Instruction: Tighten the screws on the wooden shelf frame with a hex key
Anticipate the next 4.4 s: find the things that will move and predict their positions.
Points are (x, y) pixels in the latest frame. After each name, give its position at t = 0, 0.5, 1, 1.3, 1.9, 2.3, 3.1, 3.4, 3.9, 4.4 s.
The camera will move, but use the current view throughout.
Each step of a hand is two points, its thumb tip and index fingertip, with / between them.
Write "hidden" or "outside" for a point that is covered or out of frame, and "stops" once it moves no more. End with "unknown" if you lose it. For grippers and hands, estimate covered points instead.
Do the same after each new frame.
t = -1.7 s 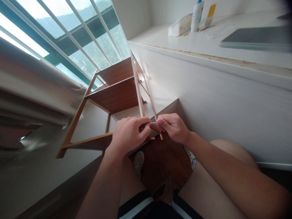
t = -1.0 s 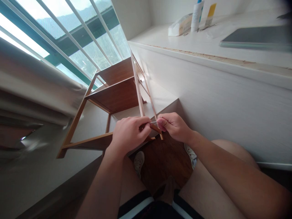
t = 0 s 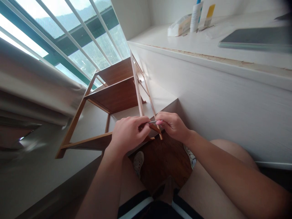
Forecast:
right hand: (156, 123)/(158, 128) (157, 122)/(160, 128) (156, 120)/(162, 130) (156, 123)/(158, 128) (157, 117)/(163, 132) (156, 121)/(161, 128) (155, 118)/(163, 130) (155, 122)/(161, 128) (156, 119)/(164, 132) (155, 119)/(162, 130)

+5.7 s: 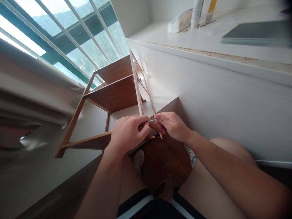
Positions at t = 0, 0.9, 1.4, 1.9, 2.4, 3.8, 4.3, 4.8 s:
right hand: (154, 115)/(162, 129) (156, 121)/(162, 129) (156, 120)/(162, 127) (156, 115)/(164, 130) (156, 124)/(158, 128) (156, 120)/(162, 128) stops

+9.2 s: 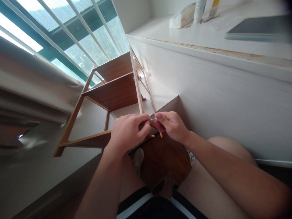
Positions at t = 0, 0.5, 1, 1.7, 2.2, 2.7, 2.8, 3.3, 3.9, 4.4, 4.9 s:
right hand: (156, 115)/(162, 130) (156, 114)/(162, 129) (156, 121)/(157, 125) (155, 114)/(162, 132) (155, 120)/(159, 125) (155, 119)/(163, 130) (154, 117)/(163, 131) (154, 115)/(164, 130) (154, 118)/(164, 128) (154, 120)/(160, 126) (154, 117)/(163, 129)

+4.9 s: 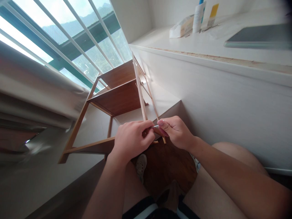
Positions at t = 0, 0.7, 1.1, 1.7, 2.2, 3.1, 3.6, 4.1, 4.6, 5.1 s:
right hand: (157, 124)/(167, 136) (158, 126)/(163, 132) (159, 125)/(162, 132) (158, 124)/(165, 136) (158, 121)/(168, 135) (158, 124)/(168, 132) (159, 126)/(164, 133) (159, 126)/(165, 133) (159, 123)/(166, 135) (158, 120)/(169, 136)

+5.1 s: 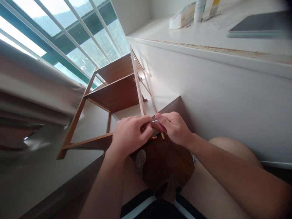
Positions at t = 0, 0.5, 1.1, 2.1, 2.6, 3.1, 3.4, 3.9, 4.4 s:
right hand: (156, 115)/(167, 131) (157, 114)/(169, 130) (157, 116)/(169, 129) (155, 114)/(168, 130) (158, 118)/(168, 129) (157, 120)/(163, 127) (157, 118)/(166, 126) (157, 118)/(167, 127) (157, 117)/(166, 130)

